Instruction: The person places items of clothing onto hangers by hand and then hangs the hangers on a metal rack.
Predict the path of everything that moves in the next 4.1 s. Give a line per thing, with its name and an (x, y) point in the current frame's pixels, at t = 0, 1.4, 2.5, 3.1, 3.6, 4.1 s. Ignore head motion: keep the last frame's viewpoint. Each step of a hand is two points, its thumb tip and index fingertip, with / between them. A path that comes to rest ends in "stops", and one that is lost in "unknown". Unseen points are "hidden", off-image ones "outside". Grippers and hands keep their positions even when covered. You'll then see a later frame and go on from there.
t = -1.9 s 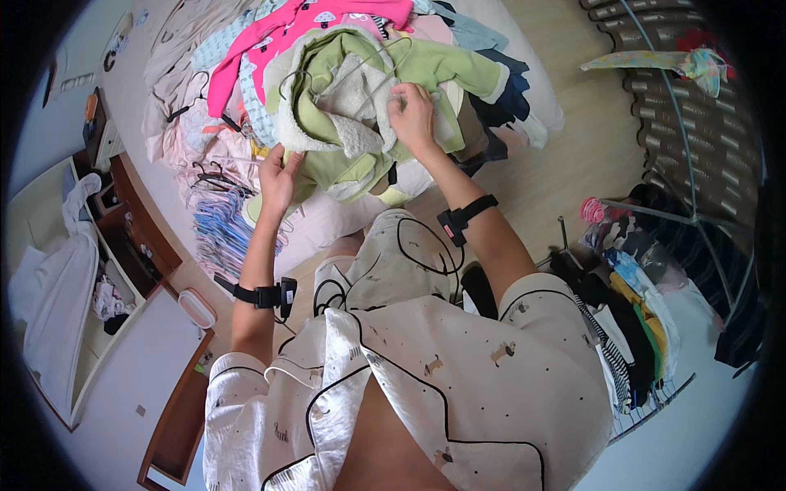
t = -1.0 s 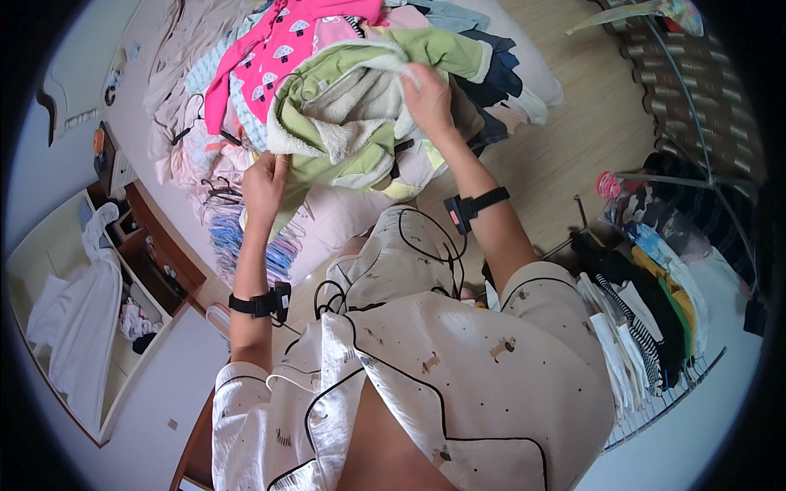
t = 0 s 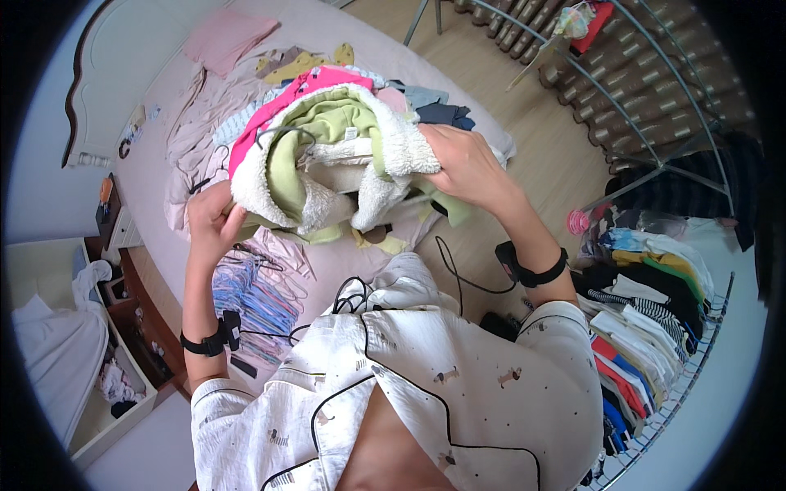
green fleece-lined jacket: (338, 166) (593, 301) (598, 34) (547, 53) stops
gray hanger: (292, 135) (640, 156) hidden hidden hidden hidden
left hand: (245, 203)/(243, 192) (442, 111)/(459, 93) (471, 63)/(473, 56) (400, 134)/(400, 128) (317, 218)/(317, 211) (309, 232)/(311, 227)
right hand: (418, 165)/(414, 135) (615, 236)/(614, 220) (587, 35)/(594, 41) (469, 115)/(469, 109) (349, 187)/(346, 183) (326, 170)/(315, 158)

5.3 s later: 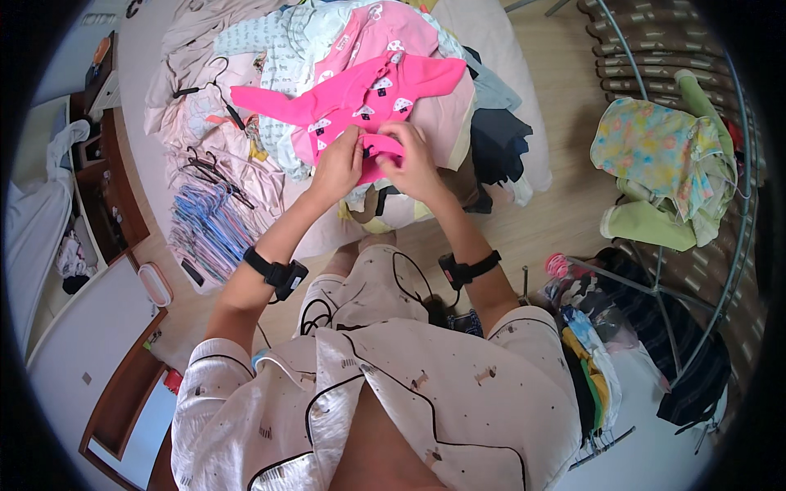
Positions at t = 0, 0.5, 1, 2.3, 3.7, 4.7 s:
hot pink mushroom sweater: (356, 108) (373, 108) (367, 104) (275, 236) (220, 291) (220, 282)
left hand: (363, 145)/(362, 140) (328, 116)/(322, 104) (367, 157)/(363, 119) (251, 250)/(247, 237) (208, 300)/(203, 289) (209, 292)/(204, 280)
right hand: (386, 153)/(389, 137) (385, 148)/(379, 124) (375, 144)/(371, 123) (268, 241)/(256, 232) (249, 216)/(249, 210) (273, 217)/(273, 212)

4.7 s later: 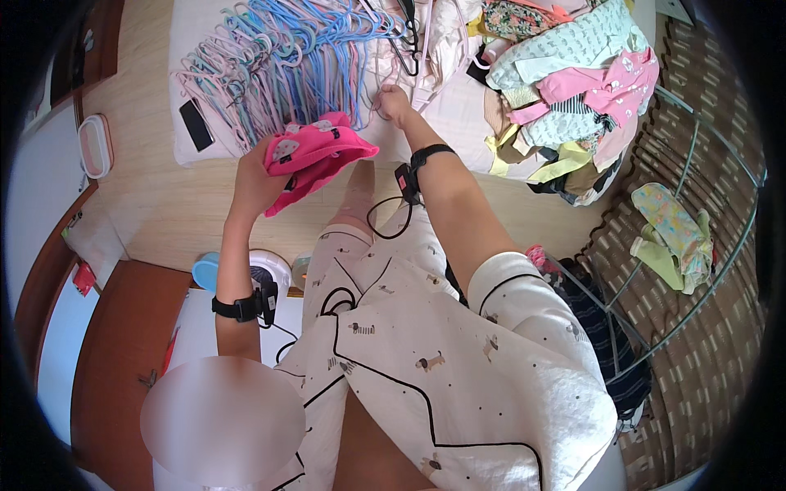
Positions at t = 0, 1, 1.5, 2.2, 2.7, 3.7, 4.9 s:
hot pink mushroom sweater: (313, 153) (308, 176) (306, 178) (306, 181) (300, 182) (183, 208) (174, 186)
left hand: (293, 163)/(288, 138) (284, 188)/(283, 167) (285, 190)/(281, 166) (283, 197)/(281, 176) (272, 204)/(271, 175) (169, 220)/(169, 192) (157, 200)/(158, 177)
right hand: (380, 96)/(377, 90) (355, 93)/(350, 87) (378, 87)/(379, 88) (395, 88)/(396, 77) (428, 92)/(425, 93) (296, 129)/(292, 126) (281, 103)/(282, 95)

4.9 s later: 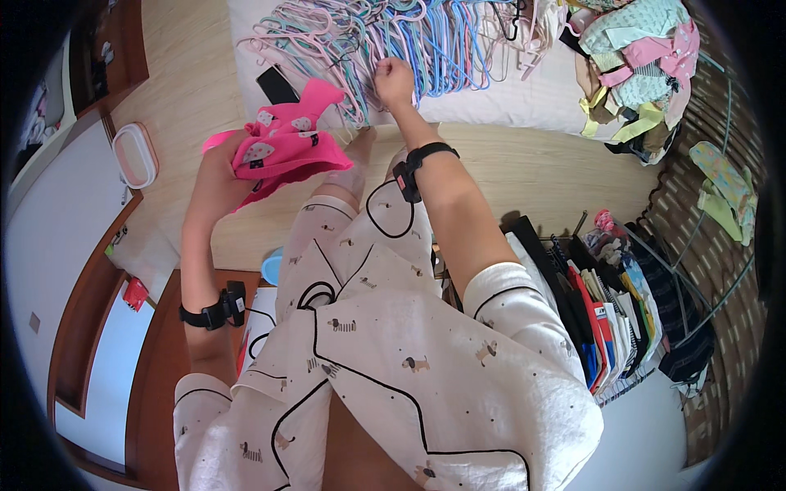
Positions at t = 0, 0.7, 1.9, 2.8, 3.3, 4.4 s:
hot pink mushroom sweater: (289, 147) (309, 132) (318, 120) (330, 97) (374, 30) (715, 118)
purple hanger: hidden (387, 49) (381, 55) (464, 47) (542, 93) (658, 132)
left hand: (262, 167)/(263, 137) (284, 147)/(283, 120) (296, 132)/(296, 105) (306, 106)/(305, 80) (341, 24)/outside unknown
right hand: (381, 67)/(380, 61) (372, 71)/(370, 67) (372, 75)/(374, 75) (523, 63)/(511, 61) (625, 126)/(616, 104) (685, 192)/(693, 180)

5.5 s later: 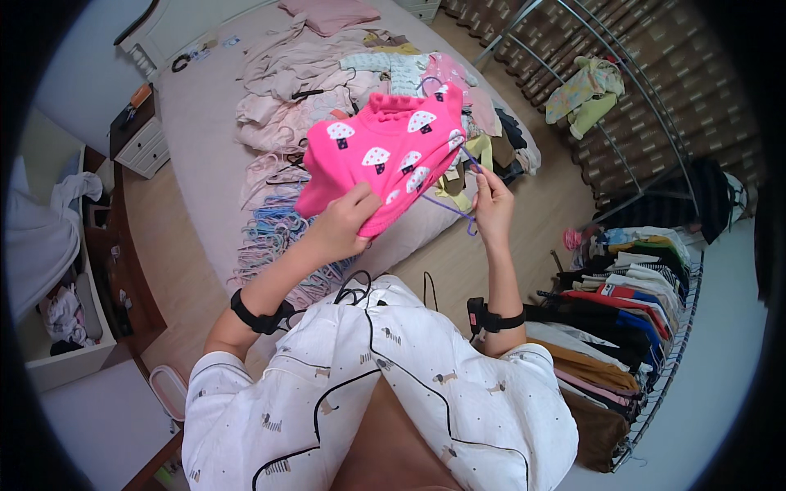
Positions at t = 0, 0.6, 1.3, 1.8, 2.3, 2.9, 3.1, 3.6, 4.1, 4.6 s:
hot pink mushroom sweater: (381, 160) (355, 183) (375, 218) (366, 187) (331, 184) (344, 254) (349, 262) (345, 228) (365, 241) (423, 252)
purple hanger: (445, 166) (396, 164) (351, 150) (258, 119) (260, 118) (312, 148) (335, 157) (376, 100) (399, 145) (424, 204)
left hand: (363, 223)/(374, 200) (305, 159)/(301, 169) (342, 183)/(339, 182) (263, 147)/(269, 146) (256, 151)/(259, 140) (289, 182)/(289, 169) (277, 201)/(279, 196) (207, 188)/(212, 198) (289, 252)/(297, 251) (366, 224)/(370, 200)
right hand: (479, 176)/(475, 167) (452, 183)/(451, 167) (426, 188)/(433, 173) (468, 209)/(470, 194) (425, 203)/(422, 185) (390, 180)/(393, 166) (408, 190)/(416, 178) (478, 184)/(462, 178) (467, 226)/(459, 226) (485, 257)/(480, 253)

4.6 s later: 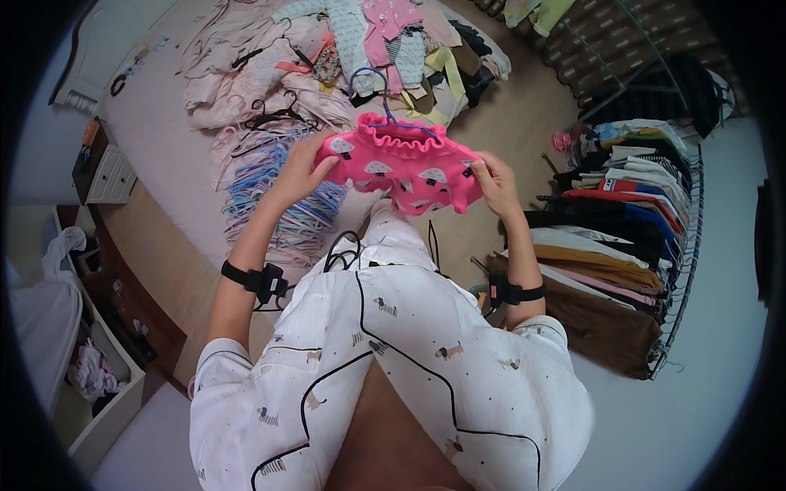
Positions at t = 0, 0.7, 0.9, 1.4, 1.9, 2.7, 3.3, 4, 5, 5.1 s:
hot pink mushroom sweater: (399, 166) (419, 116) (399, 103) (372, 102) stops
purple hanger: (391, 120) (411, 99) (386, 81) (363, 66) stops
light pink printed shirt: (387, 18) (387, 18) (387, 18) (391, 10) outside (435, 1) (357, 62) (297, 188) (246, 259) (243, 265)
left hand: (336, 158)/(334, 133) (381, 135)/(384, 130) (354, 116)/(353, 110) (351, 95)/(350, 95) (398, 2)/outside (409, 47)/(410, 38) (358, 116)/(354, 99) (312, 230)/(305, 214) (250, 302)/(239, 295) (244, 306)/(234, 302)
right hand: (473, 162)/(466, 160) (456, 102)/(453, 101) (430, 75)/(427, 73) (395, 33)/(394, 36) (396, 3)/(398, 5) (433, 36)/(435, 29) (372, 92)/(367, 84) (326, 199)/(314, 193) (331, 221)/(331, 217) (328, 226)/(329, 225)

